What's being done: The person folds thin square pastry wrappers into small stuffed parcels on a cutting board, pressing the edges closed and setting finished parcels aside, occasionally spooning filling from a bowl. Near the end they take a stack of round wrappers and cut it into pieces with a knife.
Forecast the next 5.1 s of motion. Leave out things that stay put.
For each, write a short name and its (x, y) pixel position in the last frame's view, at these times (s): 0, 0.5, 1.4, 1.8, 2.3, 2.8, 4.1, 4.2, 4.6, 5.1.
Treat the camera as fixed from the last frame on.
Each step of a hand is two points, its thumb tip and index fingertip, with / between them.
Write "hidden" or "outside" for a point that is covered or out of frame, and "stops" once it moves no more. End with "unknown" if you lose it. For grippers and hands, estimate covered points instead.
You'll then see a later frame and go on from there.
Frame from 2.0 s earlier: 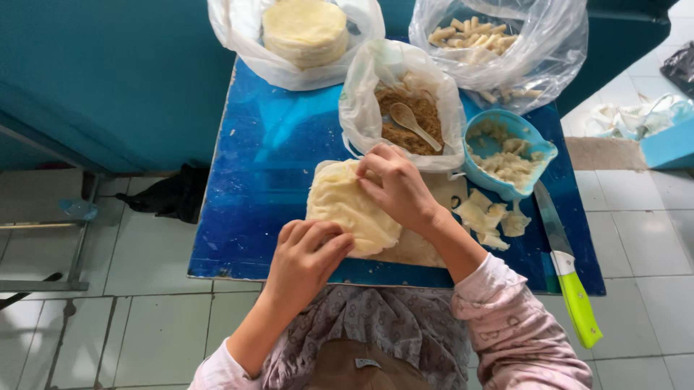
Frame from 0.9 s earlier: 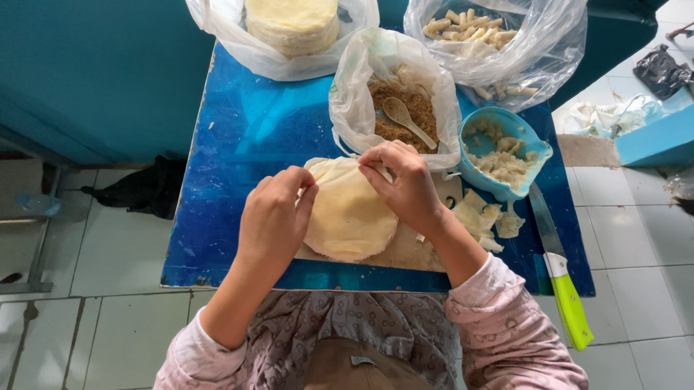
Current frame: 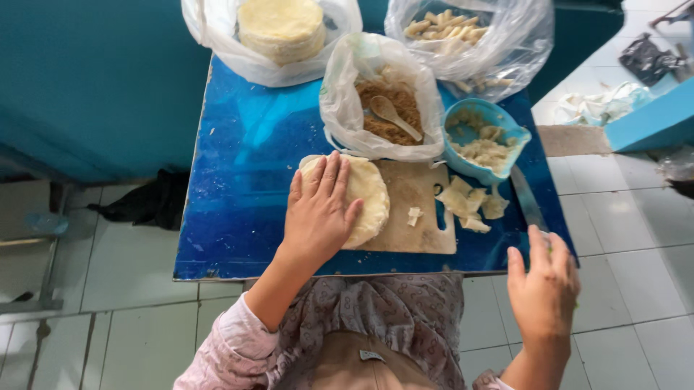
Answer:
knife with green handle: (535, 220) (578, 259) (357, 225) (364, 227) (365, 222) (348, 193) (347, 206) (353, 222) (350, 210) (347, 191)
left hand: (359, 202)/(343, 160) (343, 177)/(330, 138) (278, 169)/(280, 147) (309, 177)/(310, 158) (338, 190)/(323, 155) (339, 187)/(325, 154) (344, 181)/(326, 145) (342, 183)/(326, 148) (343, 181)/(326, 146) (345, 177)/(328, 140)
right hand: (513, 249)/(532, 226) (573, 273)/(592, 247) (370, 251)/(368, 212) (369, 262)/(362, 213) (372, 256)/(364, 206) (351, 218)/(352, 186) (363, 223)/(359, 188) (370, 246)/(367, 209) (364, 237)/(361, 197) (358, 205)/(353, 174)

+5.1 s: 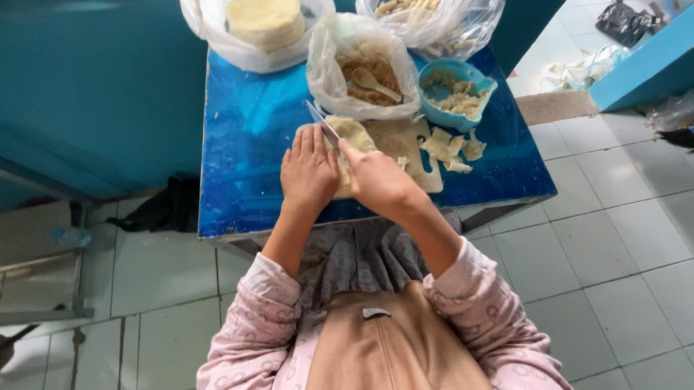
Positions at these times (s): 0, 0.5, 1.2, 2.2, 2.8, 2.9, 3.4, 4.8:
knife with green handle: (336, 142) (352, 175) (356, 181) (357, 183) (358, 177) (360, 183) stops
left hand: (336, 144)/(317, 114) (336, 147)/(316, 117) (333, 153)/(308, 116) (349, 181)/(334, 151) (348, 180)/(333, 149) (349, 181)/(334, 150) (348, 181)/(331, 149) (338, 179)/(319, 143)
right hand: (350, 166)/(343, 141) (366, 205)/(361, 169) (372, 213)/(366, 174) (373, 218)/(367, 179) (376, 216)/(369, 179) (379, 227)/(373, 187) (372, 229)/(367, 188) (378, 225)/(372, 186)

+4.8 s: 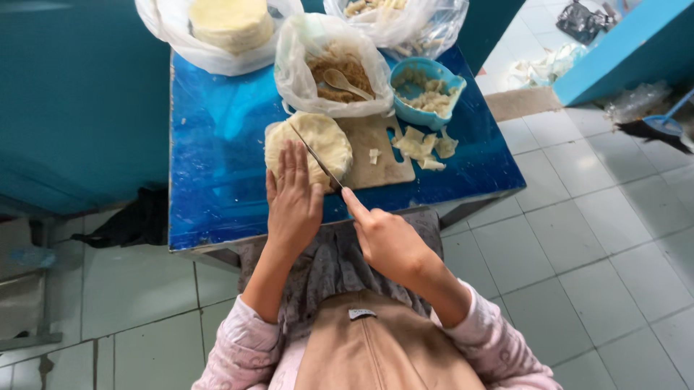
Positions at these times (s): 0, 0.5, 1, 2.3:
knife with green handle: (340, 186) (407, 250) (500, 155) (473, 147)
left hand: (314, 181)/(293, 145) (284, 160)/(261, 154) (285, 159)/(249, 139) (278, 147)/(274, 127)
right hand: (357, 226)/(349, 187) (429, 276)/(421, 236) (494, 175)/(516, 134) (376, 167)/(376, 142)

